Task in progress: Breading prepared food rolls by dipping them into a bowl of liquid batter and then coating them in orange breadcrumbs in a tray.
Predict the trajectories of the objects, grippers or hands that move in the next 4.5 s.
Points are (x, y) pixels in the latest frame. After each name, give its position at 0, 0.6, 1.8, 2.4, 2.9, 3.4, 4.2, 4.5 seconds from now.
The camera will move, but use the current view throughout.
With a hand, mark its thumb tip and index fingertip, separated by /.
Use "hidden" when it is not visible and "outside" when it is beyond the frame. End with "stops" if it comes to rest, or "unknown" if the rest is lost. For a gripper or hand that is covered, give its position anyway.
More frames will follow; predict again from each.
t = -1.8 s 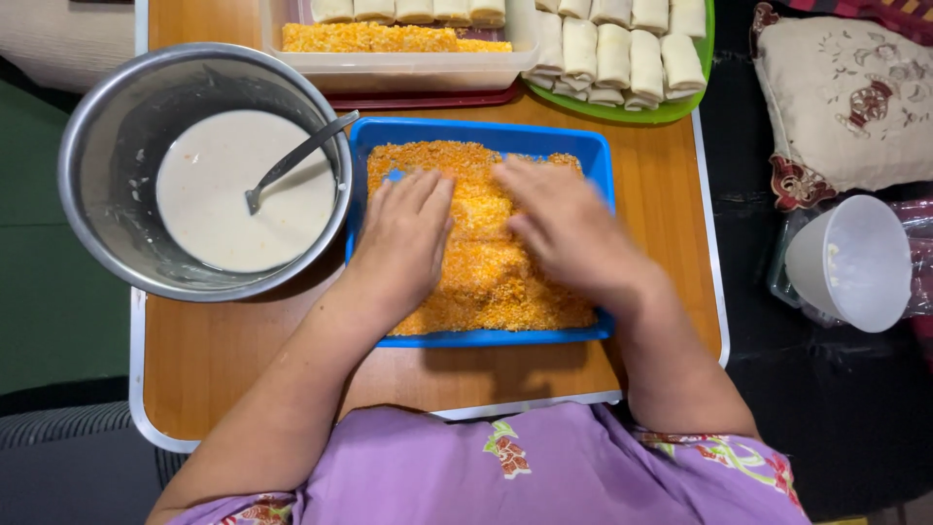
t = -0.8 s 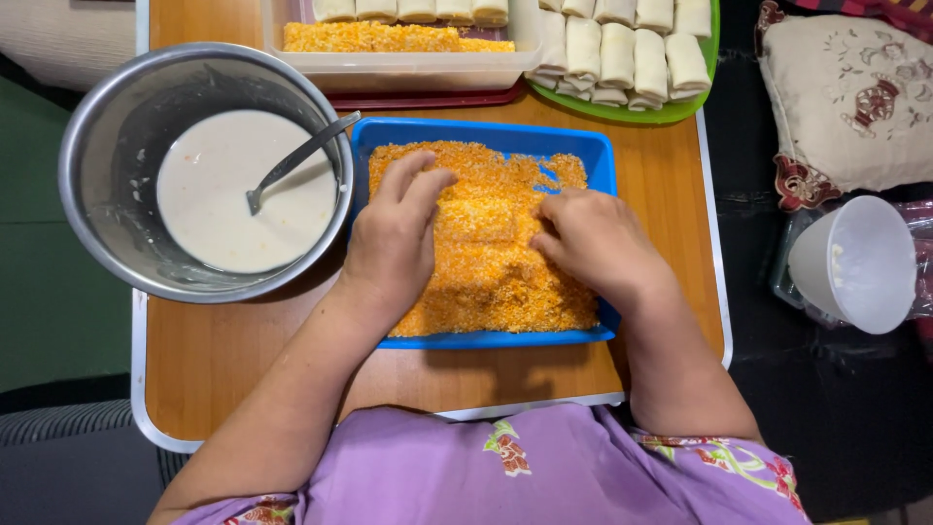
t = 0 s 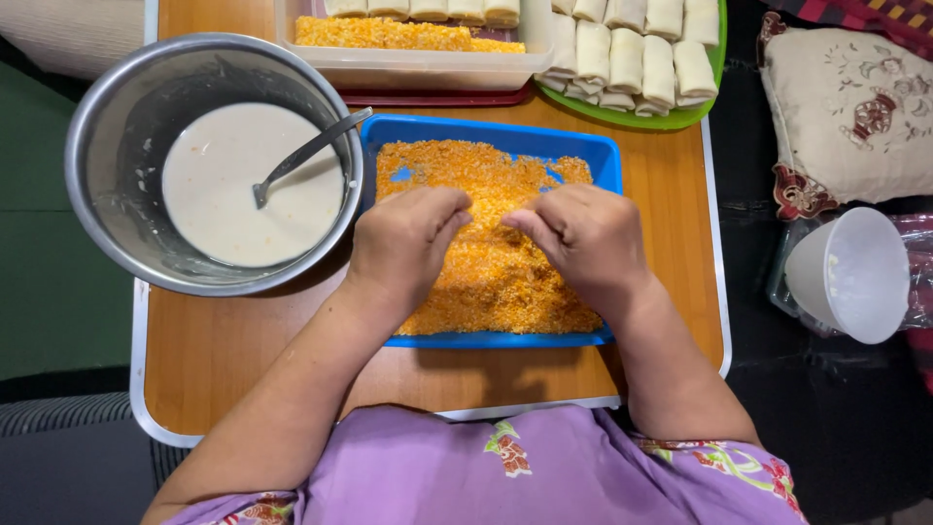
orange breadcrumb-coated roll: (485, 222) (481, 219) (486, 227) (507, 209) (528, 63) (500, 28) (484, 43) (483, 44)
left hand: (466, 215)/(462, 204) (458, 229)/(460, 172) (470, 249)/(482, 194) (467, 205)/(456, 147) (461, 209)/(450, 164) (462, 214)/(448, 163) stops
right hand: (517, 221)/(534, 220) (502, 231)/(497, 189) (497, 254)/(493, 211) (523, 222)/(514, 201) (557, 65)/(542, 49) (511, 33)/(529, 6) (505, 56)/(507, 33) (513, 57)/(501, 19)

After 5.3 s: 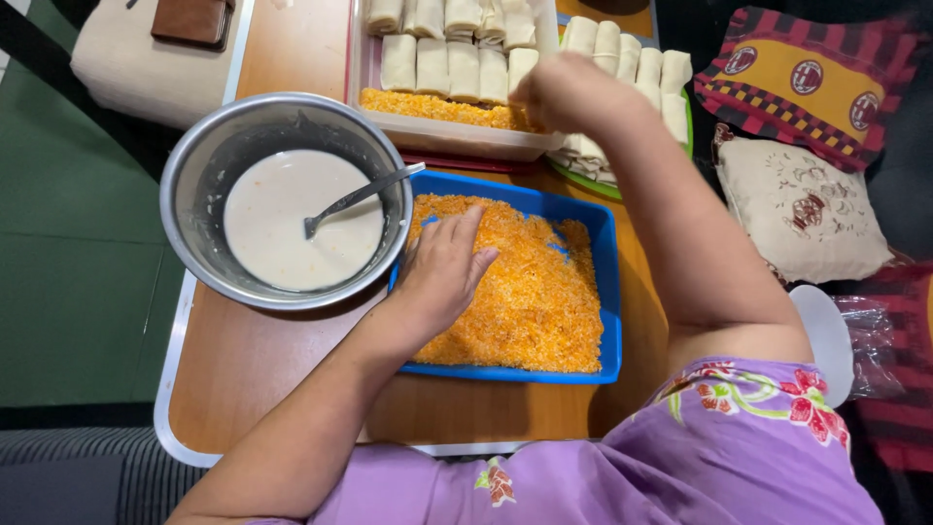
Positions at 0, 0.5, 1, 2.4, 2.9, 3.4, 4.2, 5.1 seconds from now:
folded pastry roll: (398, 63) (398, 63) (393, 70) (313, 116) (272, 225) (268, 225) (259, 225) (251, 218)
metal fork: (360, 194) (360, 194) (360, 194) (360, 194) (360, 194) (306, 201) (310, 202) (317, 195)
left hand: (492, 253)/(478, 206) (497, 252)/(487, 208) (496, 286)/(514, 261) (497, 289)/(508, 242) (474, 281)/(498, 267) (488, 281)/(496, 264) (487, 278)/(500, 245) (490, 285)/(498, 246)
right hand: (535, 114)/(517, 99) (538, 118)/(513, 116) (390, 45)/(392, 36) (330, 101)/(307, 68) (267, 237)/(252, 212) (329, 183)/(322, 173) (341, 179)/(334, 177) (360, 165)/(346, 167)

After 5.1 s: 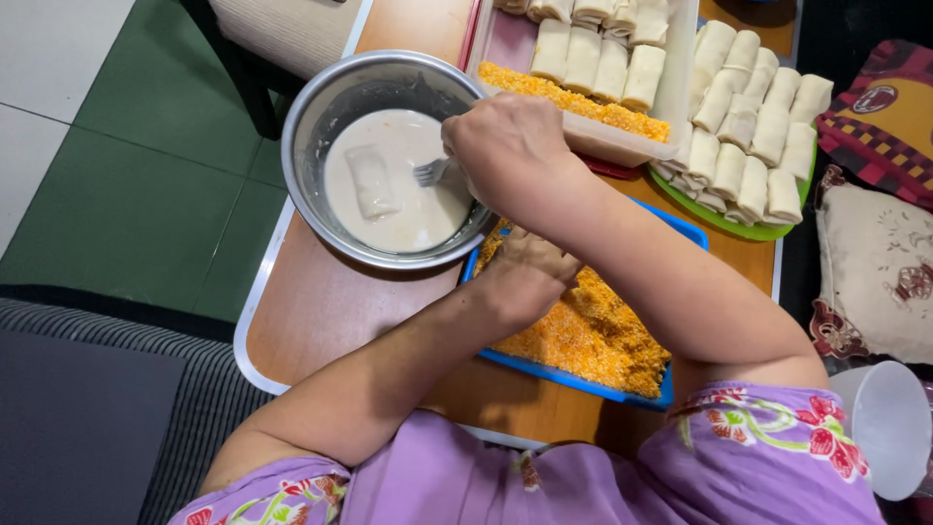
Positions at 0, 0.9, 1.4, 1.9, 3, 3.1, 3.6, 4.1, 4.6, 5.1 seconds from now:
folded pastry roll: (370, 181) (354, 175) (403, 115) (413, 165) (486, 168) (546, 156) (601, 282) (585, 281) stops
metal fork: (440, 171) (437, 169) (467, 123) (463, 167) (530, 177) (588, 175) (692, 289) (505, 120) (471, 164) (491, 169)
left hand: (572, 290)/(589, 253) (552, 287)/(573, 268) (559, 272)/(571, 267) (573, 275)/(587, 264) (567, 257)/(585, 244) (555, 263)/(592, 233) (571, 223)/(611, 193) (568, 249)/(598, 205) (586, 224)/(582, 207) (542, 316)/(532, 266)
right hand: (480, 149)/(466, 149) (408, 177)/(346, 166) (465, 141)/(405, 111) (468, 176)/(409, 153) (535, 192)/(511, 156) (591, 186)/(576, 145) (665, 290)/(616, 262) (548, 143)/(523, 117) (448, 166)/(436, 161) (623, 329)/(631, 266)

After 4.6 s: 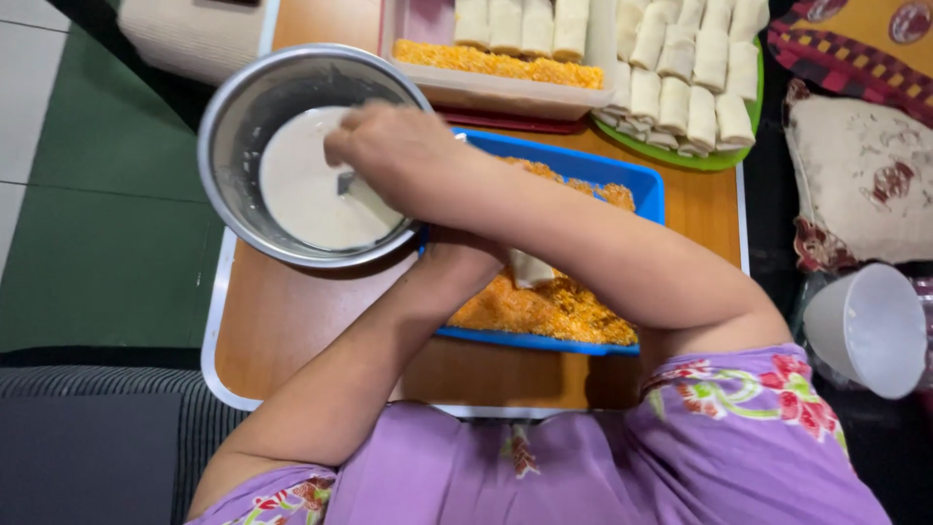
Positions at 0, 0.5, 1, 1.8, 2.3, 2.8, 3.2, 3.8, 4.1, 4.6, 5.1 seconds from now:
folded pastry roll: (531, 265) (531, 265) (531, 265) (531, 265) (531, 265) (531, 265) (531, 265) (534, 261) (538, 229) (552, 219) (552, 219)
left hand: (525, 199)/(519, 180) (497, 301)/(478, 251) (489, 294)/(480, 258) (518, 237)/(528, 220) (497, 258)/(502, 218) (489, 235)/(496, 229) (523, 239)/(510, 239) (534, 230)/(521, 182) (530, 226)/(516, 186) (499, 325)/(503, 260) (509, 262)/(525, 246)
right hand: (363, 164)/(349, 160) (581, 300)/(580, 233) (568, 279)/(566, 259) (540, 231)/(543, 223) (559, 284)/(533, 206) (544, 230)/(549, 217) (533, 233)/(549, 232) (511, 311)/(538, 224) (538, 258)/(548, 202) (549, 326)/(539, 278) (555, 267)/(550, 257)

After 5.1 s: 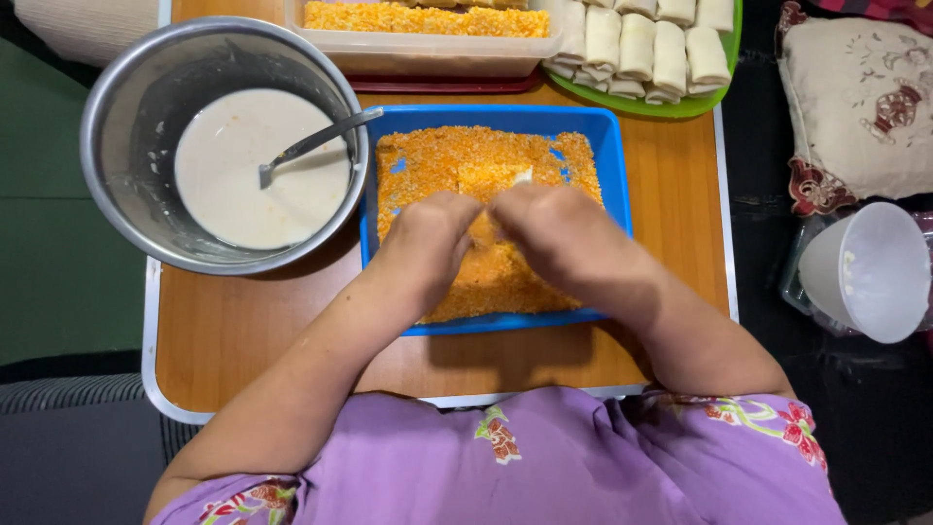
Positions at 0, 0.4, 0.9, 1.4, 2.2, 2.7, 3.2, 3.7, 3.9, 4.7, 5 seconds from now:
folded pastry roll: (494, 181) (494, 181) (494, 181) (486, 188) (480, 190) (480, 190) (480, 190) (480, 190) (473, 184) (480, 189) (492, 190)
left hand: (463, 232)/(478, 212) (463, 205)/(491, 175) (465, 193)/(468, 143) (466, 216)/(440, 143) (419, 212)/(428, 198) (463, 204)/(447, 129) (429, 231)/(430, 210) (448, 181)/(440, 130) (442, 182)/(436, 128) (441, 177)/(433, 126) (449, 180)/(435, 133)
right hand: (507, 233)/(501, 223) (547, 159)/(526, 139) (526, 185)/(522, 151) (507, 221)/(498, 152) (533, 177)/(552, 172) (540, 204)/(535, 142) (542, 209)/(558, 190) (488, 220)/(488, 139) (489, 231)/(472, 155) (473, 254)/(464, 174) (589, 140)/(575, 120)

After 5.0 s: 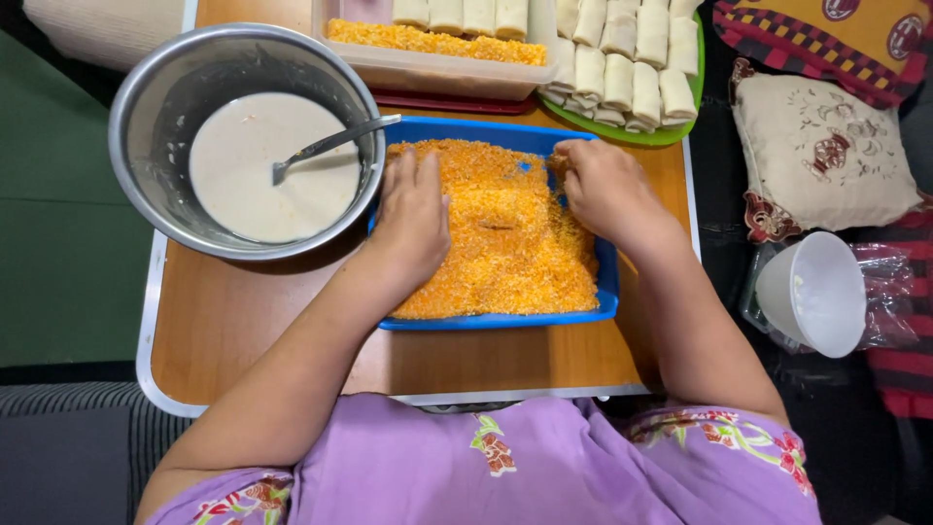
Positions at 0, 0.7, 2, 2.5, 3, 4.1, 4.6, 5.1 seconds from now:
folded pastry roll: (487, 207) (487, 207) (487, 209) (490, 209) (469, 212) (491, 227) (489, 221) (489, 218)
left hand: (441, 197)/(430, 153) (437, 195)/(432, 145) (457, 202)/(454, 170) (471, 242)/(466, 190) (467, 249)/(454, 151) (475, 257)/(482, 173) (483, 246)/(479, 181) (488, 243)/(470, 160)
right hand: (570, 168)/(558, 150) (471, 174)/(454, 156) (517, 202)/(518, 172) (526, 242)/(529, 213) (493, 225)/(473, 178) (500, 253)/(500, 209) (502, 254)/(495, 201) (494, 237)/(489, 201)

